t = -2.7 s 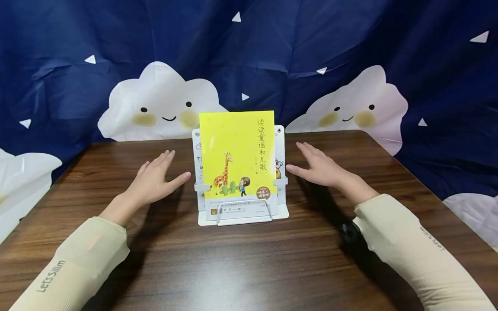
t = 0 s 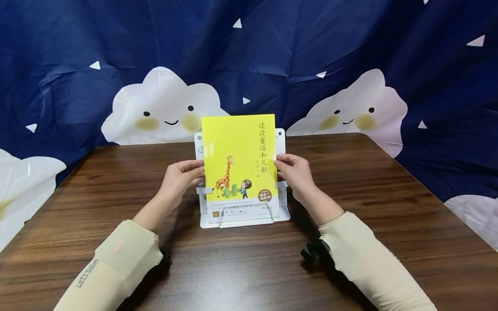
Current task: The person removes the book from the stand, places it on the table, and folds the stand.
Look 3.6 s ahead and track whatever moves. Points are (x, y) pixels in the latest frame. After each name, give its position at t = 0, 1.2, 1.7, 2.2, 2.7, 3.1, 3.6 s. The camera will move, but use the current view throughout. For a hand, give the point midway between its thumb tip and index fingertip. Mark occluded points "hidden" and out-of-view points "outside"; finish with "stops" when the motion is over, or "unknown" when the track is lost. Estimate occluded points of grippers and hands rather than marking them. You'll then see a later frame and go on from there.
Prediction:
yellow children's book: (240, 169) (241, 168) (240, 160) (240, 147) (239, 134) (243, 124) (256, 117)
left hand: (210, 166) (213, 165) (211, 160) (210, 151) (209, 138) (210, 129) (222, 123)
right hand: (281, 159) (281, 161) (281, 154) (283, 145) (284, 133) (290, 123) (303, 115)

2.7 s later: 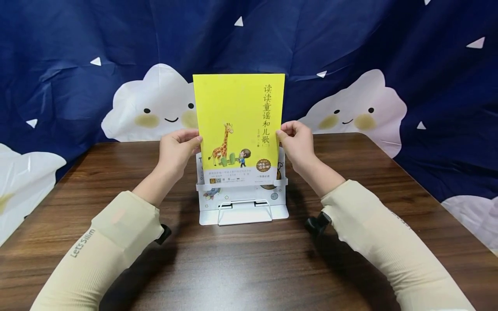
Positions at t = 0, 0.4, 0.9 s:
yellow children's book: (239, 132) (244, 122) (256, 116)
left hand: (209, 136) (211, 127) (223, 121)
right hand: (284, 132) (290, 122) (303, 114)

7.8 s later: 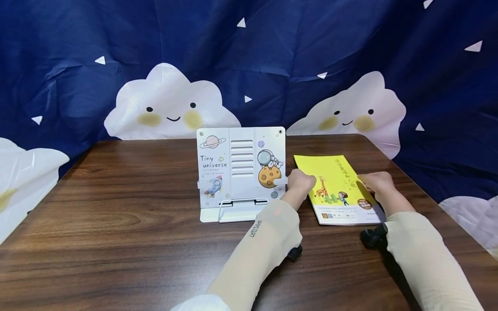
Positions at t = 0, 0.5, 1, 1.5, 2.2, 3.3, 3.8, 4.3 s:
left hand: (312, 180) (312, 180) (315, 183) (322, 183) (310, 170) (261, 160) (235, 162) (218, 164)

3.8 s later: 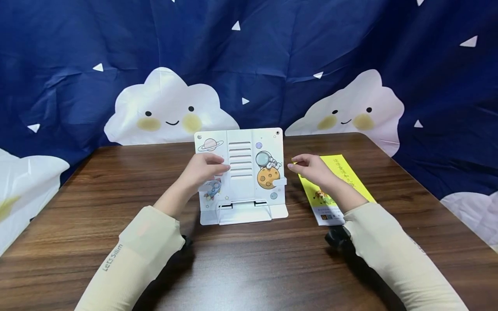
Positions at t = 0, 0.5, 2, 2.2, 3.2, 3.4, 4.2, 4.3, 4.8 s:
left hand: (233, 164) (216, 166) (207, 178) (208, 179) (208, 179) (208, 180) (209, 184) (209, 185) (210, 189)
right hand: (296, 163) (290, 168) (284, 175) (284, 175) (282, 171) (282, 169) (279, 164) (279, 164) (276, 161)

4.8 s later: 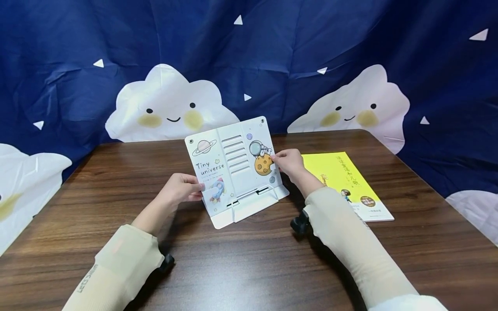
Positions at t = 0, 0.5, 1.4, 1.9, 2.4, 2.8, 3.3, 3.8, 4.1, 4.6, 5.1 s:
left hand: (211, 187) (213, 193) (221, 204) (227, 208) (234, 211) (239, 212) (244, 211) (247, 208) (249, 206) stops
right hand: (278, 158) (275, 156) (267, 153) (262, 151) (258, 150) (255, 149) (250, 149) (248, 148) stops

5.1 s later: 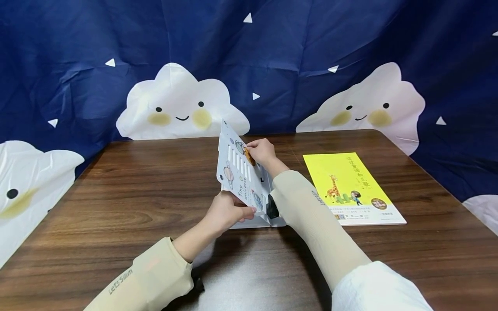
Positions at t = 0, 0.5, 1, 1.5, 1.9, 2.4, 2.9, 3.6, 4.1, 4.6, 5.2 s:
left hand: (259, 205) (259, 206) (253, 208) (240, 201) (229, 195) (229, 186) stops
right hand: (252, 147) (252, 147) (253, 148) (257, 156) (256, 167) (252, 188) (252, 197) (254, 199) (256, 199) (257, 198) (260, 198)

